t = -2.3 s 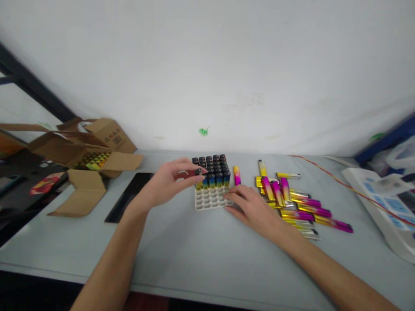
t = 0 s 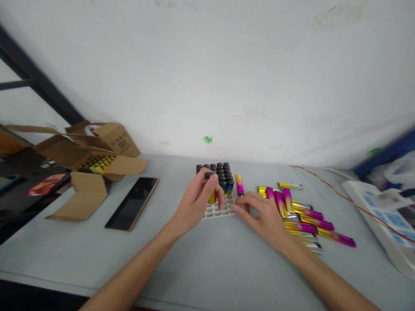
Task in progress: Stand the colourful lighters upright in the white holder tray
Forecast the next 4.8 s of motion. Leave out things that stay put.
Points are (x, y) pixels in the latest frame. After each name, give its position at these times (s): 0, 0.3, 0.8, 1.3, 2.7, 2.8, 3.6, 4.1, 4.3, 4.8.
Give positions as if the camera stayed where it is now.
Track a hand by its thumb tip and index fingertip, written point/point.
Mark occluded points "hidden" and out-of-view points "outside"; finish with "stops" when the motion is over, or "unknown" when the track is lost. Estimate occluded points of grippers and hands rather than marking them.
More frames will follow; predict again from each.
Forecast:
gold and silver lighter: (290, 186) (290, 186) (290, 186) (290, 186) (292, 185) (292, 185) (241, 214) (222, 193) (218, 196) (216, 194)
left hand: (219, 177)/(218, 186) (213, 173)/(210, 198) (212, 176)/(212, 196) (216, 184)/(218, 181) (215, 195)/(215, 192) (214, 193)/(214, 190) (249, 214)/(246, 214) (226, 183)/(229, 192) (222, 180)/(216, 203) (219, 176)/(223, 192)
right hand: (233, 207)/(235, 210) (229, 217)/(231, 215) (228, 217)/(230, 216) (229, 217)/(226, 210) (294, 187)/(293, 186) (294, 186)/(294, 186) (247, 201)/(238, 192) (239, 206)/(235, 209) (235, 213)/(231, 214) (235, 212)/(229, 209)

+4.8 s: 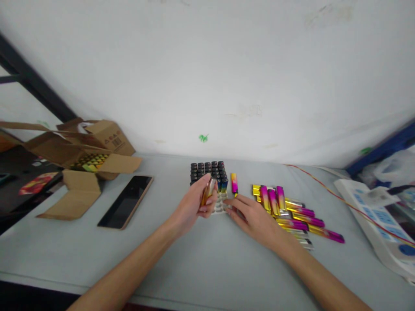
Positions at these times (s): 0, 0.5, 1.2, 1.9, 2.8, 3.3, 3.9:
gold and silver lighter: hidden hidden hidden hidden (246, 201) (240, 205) (224, 198)
left hand: (212, 174)/(217, 190) (217, 187)/(217, 183) (213, 193)/(214, 187) (212, 192)/(212, 189) (215, 188)/(216, 188) (238, 209)/(240, 212) (227, 195)/(228, 198)
right hand: (229, 210)/(223, 207) (228, 213)/(225, 208) (228, 212)/(225, 208) (227, 213)/(225, 207) (249, 204)/(251, 201) (241, 211)/(236, 196) (252, 185)/(265, 204)

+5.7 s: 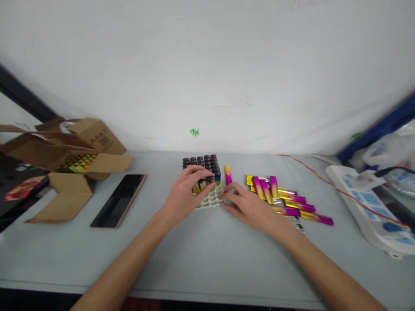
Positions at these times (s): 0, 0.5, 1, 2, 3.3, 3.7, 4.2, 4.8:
gold and silver lighter: hidden hidden hidden (263, 180) (209, 179) (188, 176) (184, 179) (196, 176)
left hand: (212, 183)/(214, 176) (213, 183)/(213, 180) (209, 181)/(214, 175) (209, 181)/(214, 178) (214, 182)/(214, 174) (190, 160)/(191, 185) (188, 167)/(188, 183) (204, 175)/(207, 174)
right hand: (225, 206)/(220, 202) (225, 207)/(220, 201) (227, 197)/(222, 190) (265, 181)/(265, 180) (242, 178)/(254, 192) (233, 192)/(223, 192) (227, 200)/(217, 190) (223, 206)/(216, 202)

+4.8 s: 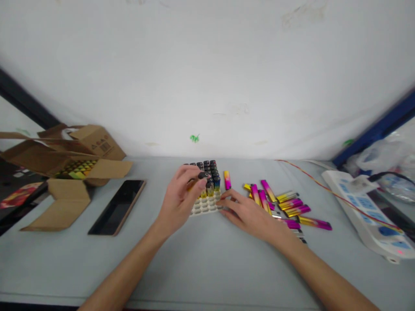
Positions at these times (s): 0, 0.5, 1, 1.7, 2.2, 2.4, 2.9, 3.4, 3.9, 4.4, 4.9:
gold and silver lighter: (196, 181) (207, 191) (214, 188) (218, 185) (217, 185) (218, 184) stops
gold and silver lighter: (287, 237) (287, 237) (287, 237) (287, 237) (287, 237) (287, 237) (287, 237) (289, 238) (283, 225) (217, 195) (196, 187)
left hand: (204, 180)/(207, 179) (217, 189)/(217, 185) (216, 189)/(215, 189) (224, 183)/(220, 188) (221, 185)/(221, 185) (220, 188)/(227, 183) (203, 196)/(190, 157) (206, 190)/(199, 161) (187, 177)/(175, 151) (220, 205)/(223, 209) (203, 185)/(200, 195)
right hand: (222, 212)/(216, 208) (223, 211)/(217, 208) (223, 211)/(217, 207) (224, 211)/(217, 208) (223, 212)/(217, 207) (225, 204)/(221, 203) (290, 165)/(284, 162) (300, 248)/(291, 232) (291, 233)/(285, 225) (216, 197)/(218, 186) (232, 193)/(229, 193)

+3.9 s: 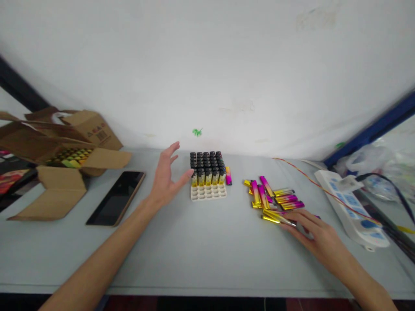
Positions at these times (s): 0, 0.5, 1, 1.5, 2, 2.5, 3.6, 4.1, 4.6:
gold and silver lighter: (279, 218) (221, 188) (200, 180) (194, 186) (193, 182) (189, 184) (196, 185) stops
gold and silver lighter: (274, 221) (274, 221) (274, 221) hidden hidden hidden (276, 232) (253, 218) (204, 185)
left hand: (191, 170)/(180, 143) (224, 198)/(226, 202) (208, 178)/(203, 188) (202, 185)/(193, 194) (207, 184)/(199, 184) (197, 183)/(198, 184) (200, 186)/(198, 183) (203, 182)/(199, 179) (208, 182)/(205, 184)
right hand: (287, 225)/(281, 219) (222, 190)/(222, 180) (235, 187)/(231, 187) (226, 196)/(222, 199) (222, 201)/(217, 198) (222, 201)/(216, 196) (284, 234)/(280, 223) (261, 218)/(258, 209) (227, 188)/(224, 183)

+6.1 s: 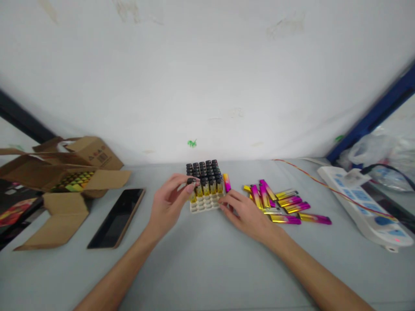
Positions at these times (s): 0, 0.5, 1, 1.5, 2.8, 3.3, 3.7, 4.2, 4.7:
gold and silver lighter: (271, 211) (271, 211) (271, 211) (271, 211) (210, 201) (204, 202) (200, 196) (198, 198) (182, 194)
left hand: (194, 186)/(197, 184) (200, 193)/(202, 190) (199, 194)/(203, 187) (199, 193)/(201, 176) (216, 206)/(218, 214) (213, 202)/(209, 205) (207, 193)/(197, 209) (206, 197)/(198, 213) (193, 186)/(188, 189)
right hand: (222, 207)/(218, 206) (224, 204)/(220, 204) (245, 184)/(240, 183) (296, 202)/(290, 188) (228, 185)/(229, 188) (227, 194)/(226, 195) (226, 195)/(227, 200) (227, 194)/(227, 200) (219, 212)/(221, 204)

